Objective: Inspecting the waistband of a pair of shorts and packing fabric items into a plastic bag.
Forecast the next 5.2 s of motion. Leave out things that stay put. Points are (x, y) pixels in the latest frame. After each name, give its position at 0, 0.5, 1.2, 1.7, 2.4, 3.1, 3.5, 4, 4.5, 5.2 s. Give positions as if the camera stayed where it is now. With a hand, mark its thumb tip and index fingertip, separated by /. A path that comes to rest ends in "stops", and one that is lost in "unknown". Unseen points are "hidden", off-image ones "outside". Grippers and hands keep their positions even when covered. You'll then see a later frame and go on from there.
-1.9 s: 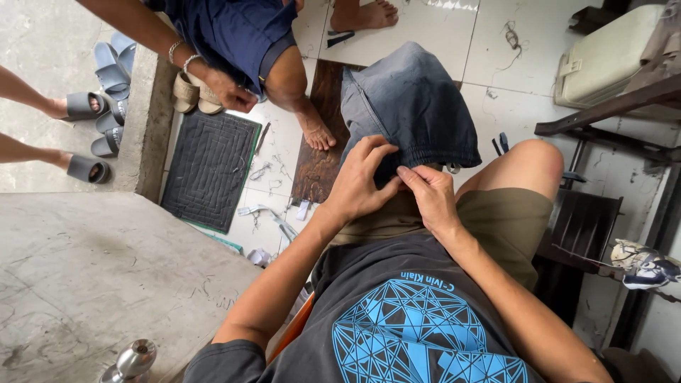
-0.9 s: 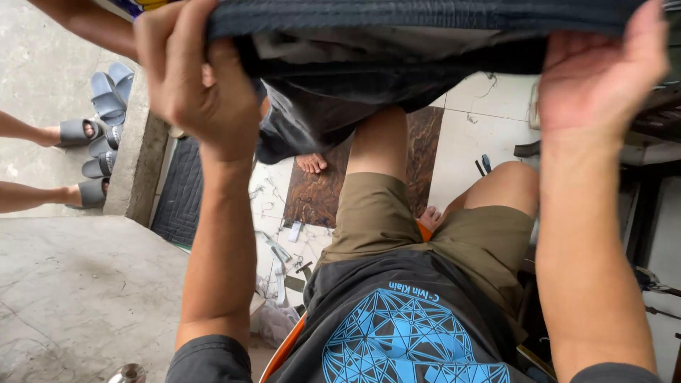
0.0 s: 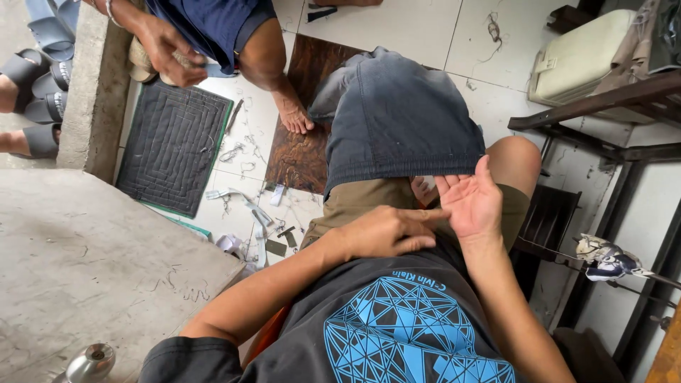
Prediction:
dark gray faded shorts: (399, 119) (393, 113) (389, 112) (390, 111) (394, 106) (383, 107) (384, 112) (377, 116) stops
left hand: (433, 242)/(434, 241) (382, 178)/(382, 169) (384, 156)/(383, 155) (296, 142)/(302, 146) (367, 156)/(370, 149) (371, 150)/(379, 146) (375, 136)/(367, 138) (372, 179)/(367, 174) (376, 166)/(377, 164) (377, 168)/(376, 163)
right hand: (488, 154)/(464, 142) (479, 151)/(451, 147) (411, 163)/(410, 173) (416, 161)/(420, 181) (397, 161)/(394, 159) (384, 164)/(382, 169) (398, 183)/(394, 192) (395, 169)/(397, 185) (403, 174)/(400, 186) (400, 169)/(403, 186)

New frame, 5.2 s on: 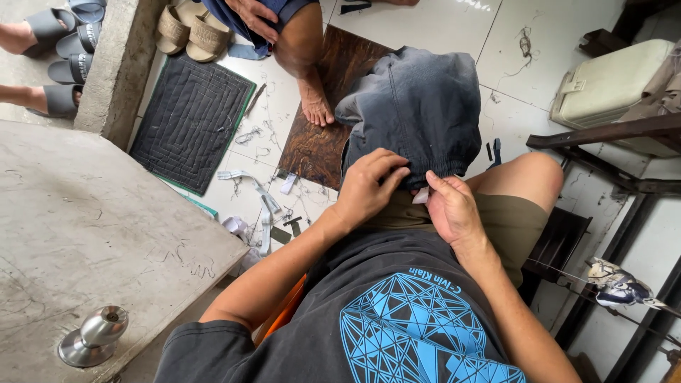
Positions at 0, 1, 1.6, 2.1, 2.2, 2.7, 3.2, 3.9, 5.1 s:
dark gray faded shorts: (415, 113) (416, 117) (417, 113) (423, 116) (425, 115) (427, 116) (427, 115) (453, 131) (483, 141)
left hand: (407, 167)/(407, 162) (405, 175)/(404, 169) (399, 171)/(403, 172) (397, 173)/(402, 167) (401, 175)/(405, 167) (411, 176)/(407, 172) (399, 172)/(401, 171) (428, 184)/(427, 186) (452, 191)/(457, 187)
right hand: (427, 172)/(428, 189) (414, 176)/(417, 193) (416, 180)/(417, 192) (413, 177)/(413, 188) (415, 178)/(414, 186) (421, 183)/(424, 195) (421, 183)/(419, 189) (438, 195)/(443, 217) (458, 197)/(462, 213)

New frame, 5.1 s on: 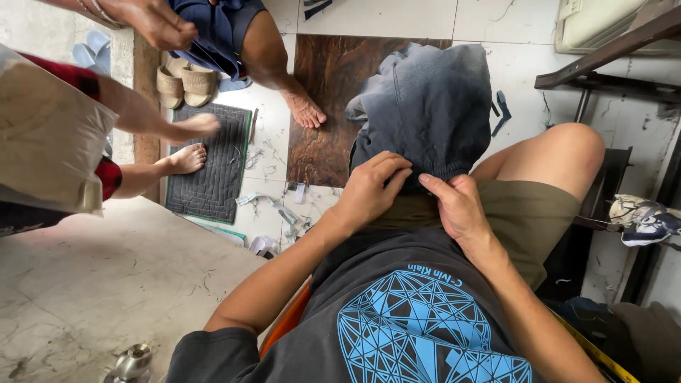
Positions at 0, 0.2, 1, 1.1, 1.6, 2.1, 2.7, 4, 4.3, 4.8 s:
dark gray faded shorts: (424, 112) (431, 112) (436, 111) (437, 111) (443, 115) (431, 121) (418, 120) (406, 124) (401, 122) (399, 121)
left hand: (408, 170)/(411, 165) (412, 167)/(411, 165) (417, 172)/(419, 172) (418, 172)/(417, 175) (397, 163)/(397, 172) (417, 202)/(415, 198) (381, 159)/(382, 177) (401, 189)/(406, 184) (405, 190)/(402, 188) (372, 181)/(365, 189)
right hand: (416, 174)/(422, 190) (417, 176)/(425, 195) (423, 181)/(423, 194) (425, 181)/(427, 196) (432, 178)/(436, 195) (429, 192)/(435, 201) (427, 184)/(431, 196) (418, 192)/(418, 197) (424, 195)/(421, 196) (427, 192)/(419, 190)

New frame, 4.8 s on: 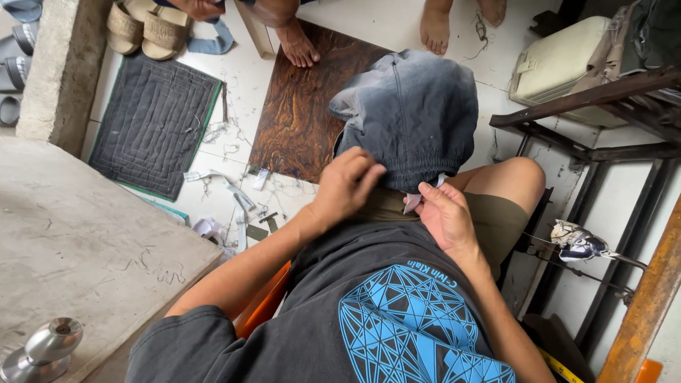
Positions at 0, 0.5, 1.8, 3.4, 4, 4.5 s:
dark gray faded shorts: (410, 117) (408, 118) (408, 119) (208, 18) hidden hidden
left hand: (380, 168)/(370, 175) (388, 164)/(386, 165) (403, 186)/(404, 182) (341, 150)/(341, 148) (479, 88)/(446, 70) (477, 70)/(450, 52)
right hand: (423, 189)/(416, 186) (421, 187)/(416, 187) (416, 192)/(412, 189) outside/(675, 81) outside outside

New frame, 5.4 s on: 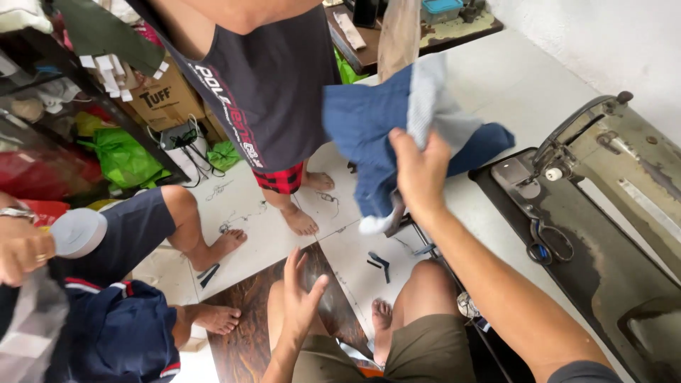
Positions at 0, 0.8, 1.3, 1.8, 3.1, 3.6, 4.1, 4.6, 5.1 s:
blue and light blue garment bundle: (410, 128) outside (39, 302) hidden hidden hidden hidden hidden hidden
left hand: (323, 278)/(294, 248) (14, 315)/outside (121, 302)/(96, 312) (311, 278)/(283, 281) (296, 269)/(287, 282) stops
right hand: (395, 134)/(394, 141) (351, 246)/(342, 229) (360, 253)/(345, 235) (382, 276)/(380, 280) (378, 297)/(375, 293) (379, 296)/(378, 293) (378, 296)/(378, 294) (378, 294)/(378, 294) (382, 300)/(376, 293)

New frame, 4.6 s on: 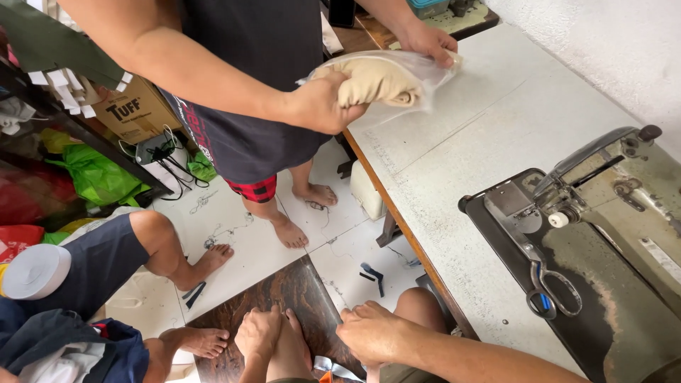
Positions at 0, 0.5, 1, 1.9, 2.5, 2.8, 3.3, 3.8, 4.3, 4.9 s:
right hand: (360, 343)/(361, 342) (365, 351)/(358, 342) (359, 350)/(358, 341) (360, 351)/(358, 341) (361, 349)/(358, 342) (361, 355)/(359, 342) (362, 352)/(360, 344) (364, 352)/(359, 345) (365, 352)/(359, 346) (368, 358)/(360, 344)

